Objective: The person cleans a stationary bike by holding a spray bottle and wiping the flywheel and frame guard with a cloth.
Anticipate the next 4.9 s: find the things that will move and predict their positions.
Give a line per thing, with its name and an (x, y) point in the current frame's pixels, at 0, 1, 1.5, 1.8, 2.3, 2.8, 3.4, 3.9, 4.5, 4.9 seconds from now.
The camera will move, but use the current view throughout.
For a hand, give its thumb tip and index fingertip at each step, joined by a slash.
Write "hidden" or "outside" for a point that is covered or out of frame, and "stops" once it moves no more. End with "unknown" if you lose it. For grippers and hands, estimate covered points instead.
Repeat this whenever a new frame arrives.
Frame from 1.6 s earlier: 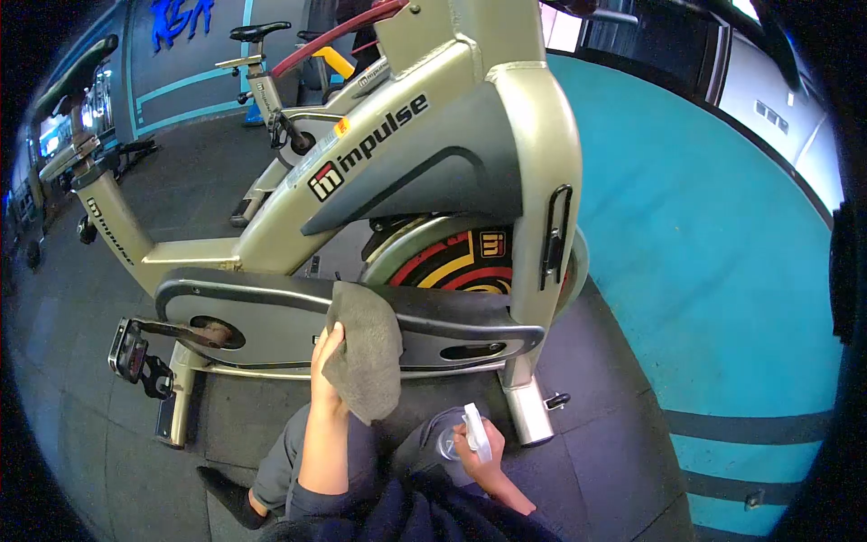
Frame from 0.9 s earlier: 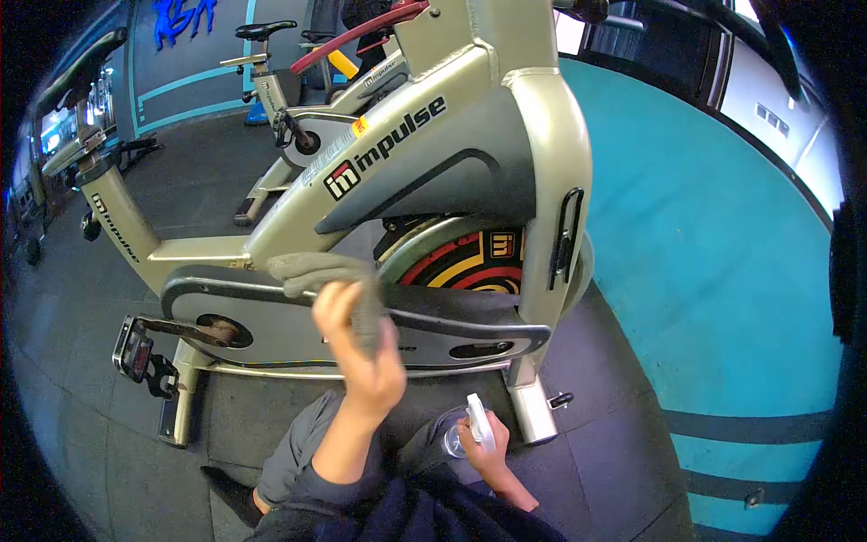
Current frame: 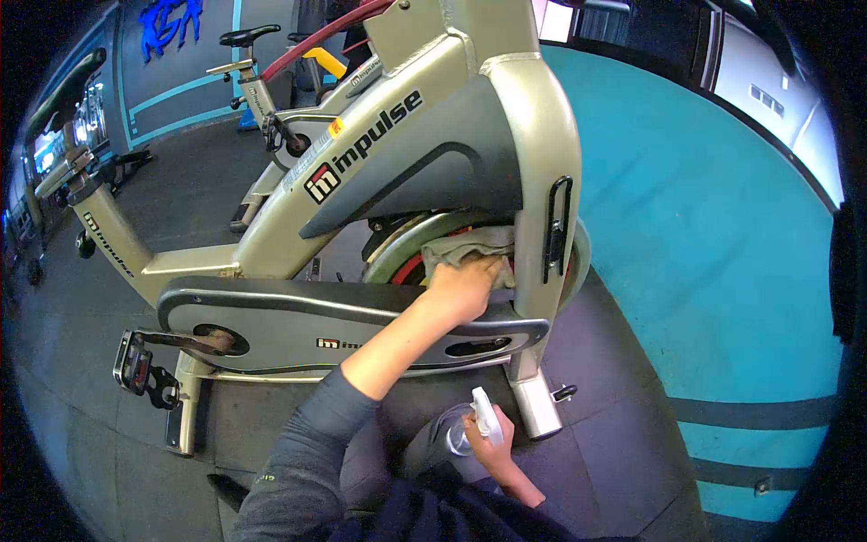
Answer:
grey cleaning cloth: (465, 253) (472, 247) (397, 284) (301, 305) (353, 295) (443, 307) (313, 293) (460, 296) stops
clear spray bottle with white nozzle: (474, 427) (472, 431) (477, 428) (476, 434) (469, 426) (473, 427) (467, 426) (478, 428) (481, 420) (509, 452)
left hand: (483, 291)/(497, 259) (492, 276)/(509, 249) (417, 331)/(425, 276) (338, 342)/(319, 290) (402, 337)/(396, 291) (479, 351)/(487, 306) (361, 321)/(356, 284) (511, 328)/(508, 292) (502, 333)/(503, 291) (518, 325)/(503, 284)
right hand: (464, 421)/(470, 418) (459, 431)/(467, 423) (464, 428)/(473, 422) (462, 434)/(470, 428) (456, 426)/(464, 420) (465, 424)/(473, 419) (451, 429)/(465, 420) (464, 428)/(474, 420) (465, 422)/(476, 417) (473, 482)/(473, 461)

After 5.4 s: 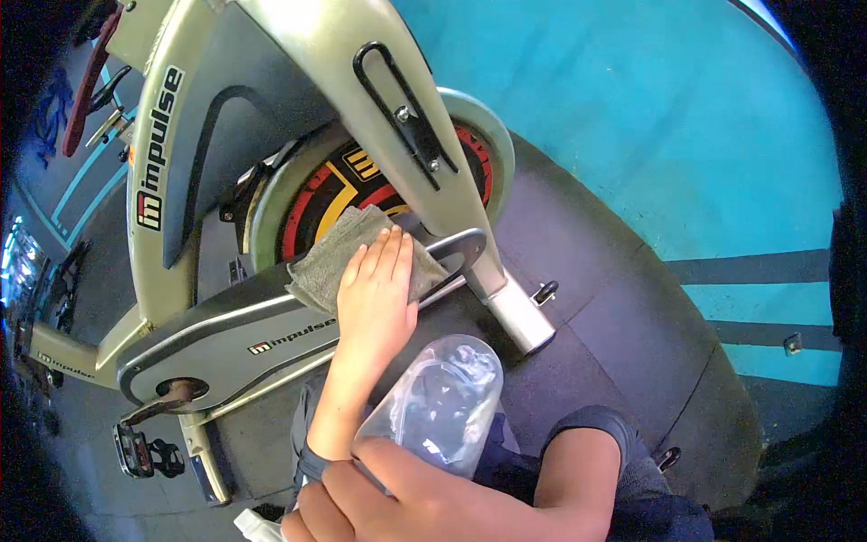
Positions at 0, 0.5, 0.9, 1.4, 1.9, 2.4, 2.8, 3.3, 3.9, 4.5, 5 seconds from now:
grey cleaning cloth: (349, 255) (356, 241) (350, 253) (357, 246) (349, 258) (352, 268) (364, 259) (263, 297) (171, 349) (352, 308) (294, 329)
clear spray bottle with white nozzle: (420, 420) (434, 437) (450, 410) (420, 400) (433, 394) (436, 401) (434, 395) (442, 392) (437, 399) (417, 413) (431, 399)
left hand: (407, 293)/(404, 235) (431, 262)/(405, 213) (419, 280)/(406, 224) (425, 275)/(406, 219) (420, 245)/(391, 214) (427, 274)/(404, 228) (436, 243)/(395, 213) (327, 301)/(294, 264) (207, 344)/(179, 325) (374, 319)/(382, 294) (321, 341)/(318, 318)
right hand: outside/(356, 530) outside (368, 479)/(373, 460) (403, 411)/(418, 399) (422, 400)/(429, 389) (425, 405)/(427, 394) (424, 396)/(427, 387) (434, 393)/(436, 384) (426, 401)/(431, 393) (406, 425)/(413, 412) (420, 401)/(425, 392)

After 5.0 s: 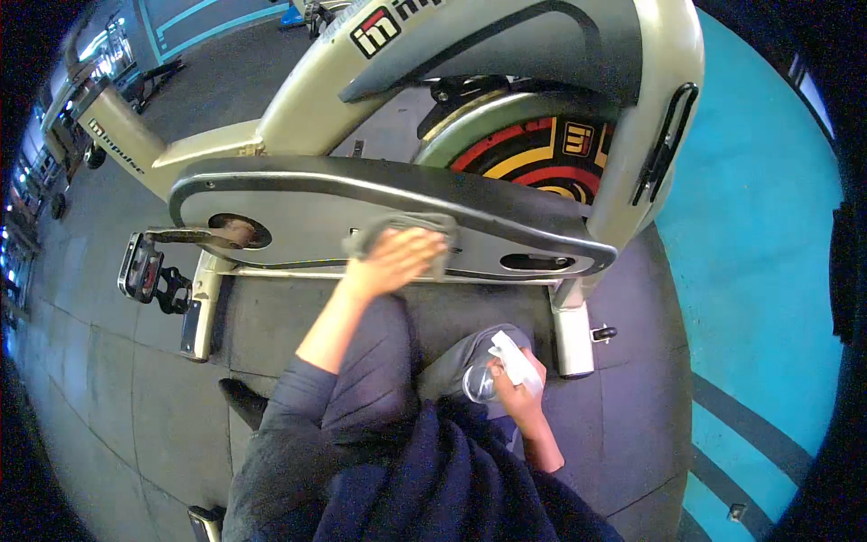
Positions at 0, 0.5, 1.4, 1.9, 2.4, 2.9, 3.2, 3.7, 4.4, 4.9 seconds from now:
grey cleaning cloth: (404, 237) (284, 226) (527, 273) (355, 251) (411, 263) (529, 271) (501, 272) (335, 235) (346, 233) (502, 242)
left hand: (421, 263)/(439, 241) (329, 246)/(307, 217) (535, 290)/(564, 277) (370, 274)/(395, 266) (423, 289)/(456, 274) (540, 295)/(572, 285) (506, 292)/(534, 278) (344, 261)/(376, 251) (369, 267)/(389, 248) (513, 273)/(550, 256)

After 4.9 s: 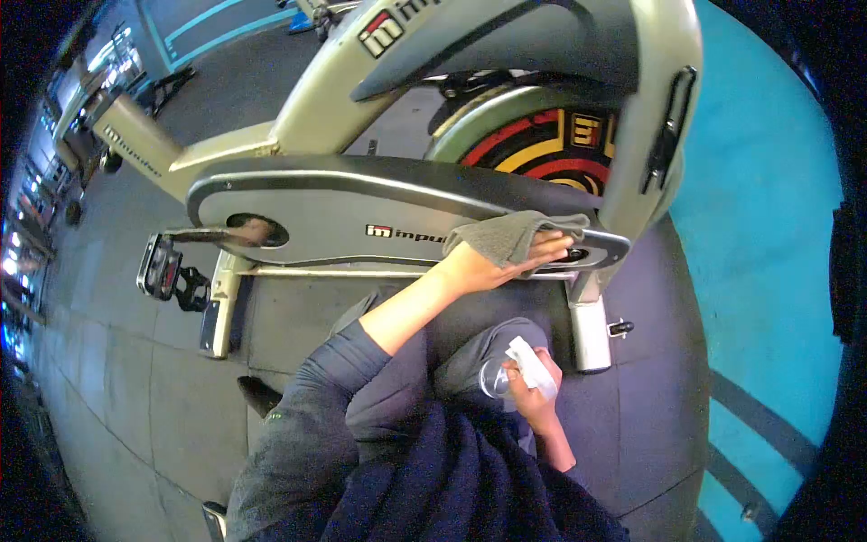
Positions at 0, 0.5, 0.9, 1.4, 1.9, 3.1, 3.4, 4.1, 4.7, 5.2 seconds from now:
grey cleaning cloth: (515, 234) (350, 216) (286, 232) (346, 258) (271, 267) (327, 226) (469, 245) (322, 178) (396, 188) (426, 190)
clear spray bottle with white nozzle: (515, 373) (510, 367) (496, 367) (476, 380) (461, 363) (472, 377) (469, 377) (478, 371) (477, 384) (472, 374)
left hand: (527, 266)/(563, 248) (390, 237)/(376, 205) (323, 229)/(278, 218) (375, 252)/(331, 250) (276, 248)/(255, 263) (389, 233)/(353, 206) (505, 277)/(514, 247) (390, 194)/(360, 151) (435, 209)/(445, 170) (481, 224)/(477, 179)
right hand: (504, 370)/(512, 364) (504, 361)/(511, 354) (487, 364)/(496, 353) (456, 385)/(474, 375) (443, 374)/(461, 361) (454, 381)/(471, 370) (450, 382)/(467, 369) (459, 378)/(477, 370) (460, 388)/(476, 378) (457, 381)/(474, 369)

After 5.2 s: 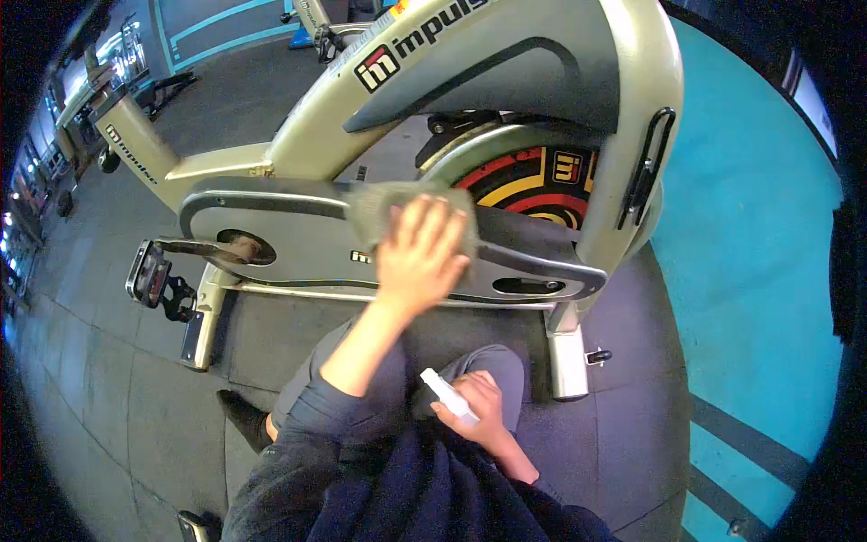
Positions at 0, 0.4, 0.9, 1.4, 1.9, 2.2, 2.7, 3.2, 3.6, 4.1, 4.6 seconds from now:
grey cleaning cloth: (410, 221) (516, 245) (348, 203) (518, 239) (408, 210) (394, 211) (519, 241) (404, 211) (453, 222) (518, 233) (392, 214)
clear spray bottle with white nozzle: (448, 398) (485, 394) (471, 387) (475, 390) (481, 397) (471, 384) (468, 393) (466, 404) (466, 393) (462, 400) (461, 399)
left hand: (461, 255)/(459, 212) (545, 282)/(568, 256) (370, 221)/(377, 185) (562, 289)/(573, 252) (438, 251)/(450, 203) (429, 250)/(444, 207) (569, 271)/(569, 236) (441, 252)/(447, 204) (493, 266)/(505, 226) (567, 274)/(566, 230) (429, 248)/(433, 199)
right hand: (433, 405)/(450, 393) (472, 396)/(484, 388) (451, 396)/(467, 384) (454, 399)/(470, 386) (461, 404)/(477, 391) (450, 396)/(467, 381) (447, 402)/(465, 391) (446, 408)/(463, 397) (447, 402)/(465, 388) (444, 407)/(461, 396) (443, 408)/(460, 396)

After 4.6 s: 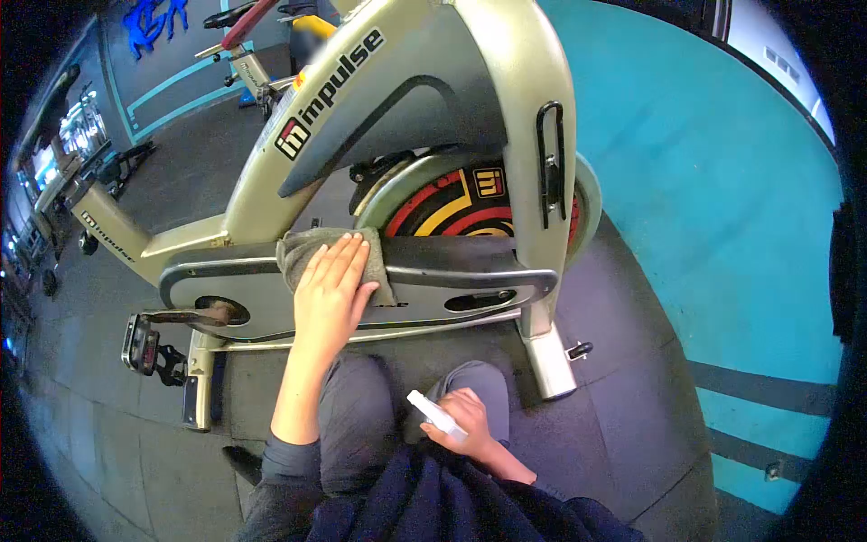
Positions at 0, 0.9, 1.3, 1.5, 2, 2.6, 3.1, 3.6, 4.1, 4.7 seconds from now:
grey cleaning cloth: (333, 262) (385, 301) (409, 382) (440, 407) (447, 400) (462, 436) (513, 406) (485, 399) (566, 418) (575, 411)
clear spray bottle with white nozzle: (436, 416) (454, 407) (470, 395) (483, 372) (466, 355) (451, 384) (432, 389) (438, 386) (443, 314) (437, 318)
left hand: (372, 285)/(366, 241) (352, 286)/(376, 267) (412, 340)/(448, 342) (449, 371)/(475, 353) (449, 366)/(467, 359) (445, 395)/(453, 358) (456, 393)/(445, 349) (452, 386)/(452, 356) (459, 305)/(455, 273) (456, 305)/(452, 264)
right hand: (421, 427)/(434, 413) (439, 415)/(450, 404) (473, 386)/(480, 372) (469, 382)/(492, 354) (477, 412)/(468, 364) (500, 415)/(499, 403) (519, 381)/(529, 378) (520, 381)/(517, 373) (615, 375)/(609, 367) (606, 374)/(606, 354)

